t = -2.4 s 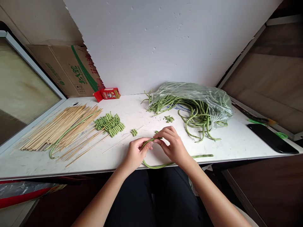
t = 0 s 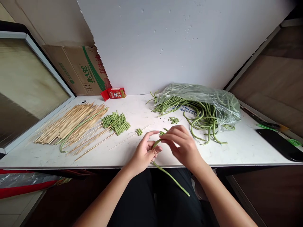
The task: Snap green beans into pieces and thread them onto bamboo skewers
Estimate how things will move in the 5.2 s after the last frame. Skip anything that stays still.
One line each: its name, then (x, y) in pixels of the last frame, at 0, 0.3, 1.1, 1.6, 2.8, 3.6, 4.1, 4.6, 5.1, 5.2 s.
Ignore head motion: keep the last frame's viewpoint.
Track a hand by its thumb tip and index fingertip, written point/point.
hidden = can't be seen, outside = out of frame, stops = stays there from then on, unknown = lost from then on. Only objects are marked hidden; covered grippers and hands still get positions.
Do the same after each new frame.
long green bean: (163, 170) (151, 139) (125, 148) (124, 146) (122, 144) (127, 146) (130, 143) (131, 142) (128, 141) (128, 141)
left hand: (163, 146)/(160, 135) (153, 141)/(154, 144) (157, 143)/(159, 145) (154, 147)/(157, 153) (155, 143)/(161, 141) (156, 144)/(158, 136) (157, 145)/(159, 144) (156, 148)/(160, 153) (157, 145)/(160, 146) (157, 146)/(161, 146)
right hand: (165, 139)/(159, 138) (180, 131)/(177, 130) (161, 143)/(159, 143) (161, 146)/(159, 149) (174, 132)/(171, 130) (160, 143)/(158, 141) (162, 142)/(161, 145) (160, 145)/(161, 150) (173, 132)/(169, 130) (176, 131)/(172, 128)

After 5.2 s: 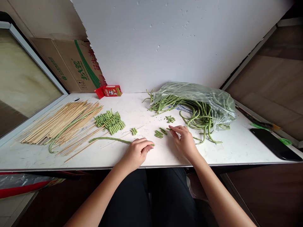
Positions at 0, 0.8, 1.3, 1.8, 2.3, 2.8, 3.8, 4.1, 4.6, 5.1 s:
long green bean: (122, 141) (123, 143) (124, 142) (125, 142) (122, 143) (123, 143) (124, 147) (124, 148) (127, 145) (131, 145)
left hand: (152, 145)/(155, 146) (150, 143)/(155, 136) (150, 143)/(153, 141) (150, 147)/(153, 151) (150, 144)/(152, 145) (152, 146)/(154, 145) (151, 144)/(152, 142) (153, 145)/(154, 144) (150, 149)/(154, 154) (152, 153)/(157, 157)
right hand: (171, 130)/(168, 127) (159, 141)/(157, 137) (156, 144)/(155, 141) (155, 144)/(154, 149) (167, 132)/(166, 131) (177, 126)/(172, 131) (156, 143)/(155, 139) (156, 143)/(155, 145) (155, 147)/(155, 152) (156, 151)/(157, 156)

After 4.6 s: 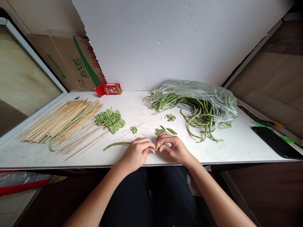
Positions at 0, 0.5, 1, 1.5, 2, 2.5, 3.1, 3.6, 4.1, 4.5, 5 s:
long green bean: (128, 143) (131, 144) (128, 144) (128, 144) (126, 145) (127, 145) (124, 146) (142, 143) (126, 148) stops
left hand: (151, 147)/(155, 152) (153, 151)/(158, 156) (155, 146)/(156, 150) (154, 145)/(155, 152) (147, 141)/(156, 140) (150, 141)/(157, 139) (153, 143)/(155, 139) (151, 142)/(153, 137) (152, 144)/(155, 145) (151, 148)/(153, 154) (151, 145)/(155, 146)
right hand: (156, 146)/(156, 150) (157, 149)/(158, 154) (158, 142)/(156, 146) (156, 143)/(156, 147) (177, 124)/(176, 124) (178, 125)/(174, 129) (172, 129)/(167, 129) (159, 141)/(157, 138) (159, 142)/(155, 144) (158, 144)/(156, 149) (167, 133)/(166, 132)

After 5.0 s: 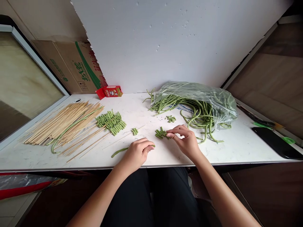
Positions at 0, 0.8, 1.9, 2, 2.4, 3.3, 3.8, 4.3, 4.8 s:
long green bean: (126, 149) (145, 145) (155, 150) (126, 150) (125, 151) (147, 147) (149, 146) (153, 147) (155, 146)
left hand: (152, 146)/(156, 147) (152, 144)/(157, 138) (151, 149)/(154, 155) (150, 149)/(154, 156) (153, 145)/(156, 144) (153, 146)/(158, 138) (155, 147)/(156, 145) (155, 147)/(155, 150) (152, 145)/(153, 150)
right hand: (167, 134)/(166, 133) (157, 144)/(155, 142) (157, 146)/(156, 152) (156, 147)/(156, 154) (173, 129)/(170, 128) (156, 146)/(155, 144) stops

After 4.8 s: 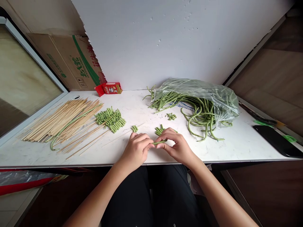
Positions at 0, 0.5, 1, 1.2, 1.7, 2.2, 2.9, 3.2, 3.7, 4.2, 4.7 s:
long green bean: (155, 143) (155, 141) (153, 141) (153, 142) (156, 145) (156, 150) (154, 144) (154, 144) (153, 144) (151, 138) (148, 141)
short green bean piece: hidden hidden hidden hidden hidden hidden hidden hidden (168, 133) (175, 130) hidden
left hand: (152, 143)/(153, 148) (152, 141)/(153, 144) (153, 141)/(153, 142) (155, 143)/(155, 145) (154, 145)/(154, 153) (151, 148)/(155, 155) (149, 142)/(151, 148) (154, 143)/(153, 148) (153, 143)/(155, 145) (147, 141)/(158, 134) (152, 141)/(155, 136)
right hand: (156, 145)/(156, 143) (156, 144)/(156, 141) (158, 141)/(157, 140) (156, 142)/(157, 142) (156, 143)/(156, 146) (156, 147)/(157, 151) (156, 146)/(155, 145) (159, 142)/(156, 145) (164, 134)/(163, 133) (177, 126)/(174, 129) (177, 125)/(173, 126)

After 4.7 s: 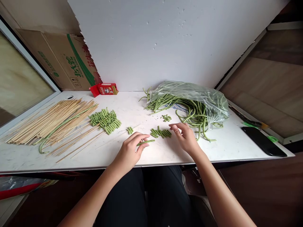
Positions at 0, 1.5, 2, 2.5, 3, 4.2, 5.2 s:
long green bean: (143, 143) (147, 144) (148, 145) (149, 140) (146, 141) (149, 146) (148, 143)
short green bean piece: hidden (164, 134) (170, 132) hidden hidden hidden hidden
short green bean piece: hidden hidden hidden hidden hidden (160, 139) (169, 131)
left hand: (147, 143)/(150, 137) (148, 144)/(149, 144) (150, 146)/(152, 145) (143, 143)/(153, 137) (148, 143)/(149, 139) (148, 144)/(151, 147) (146, 144)/(153, 141)
right hand: (172, 126)/(168, 128) (161, 135)/(159, 133) (171, 127)/(169, 131) (166, 130)/(162, 134) (153, 143)/(151, 139) (158, 140)/(157, 138) (171, 127)/(169, 131)

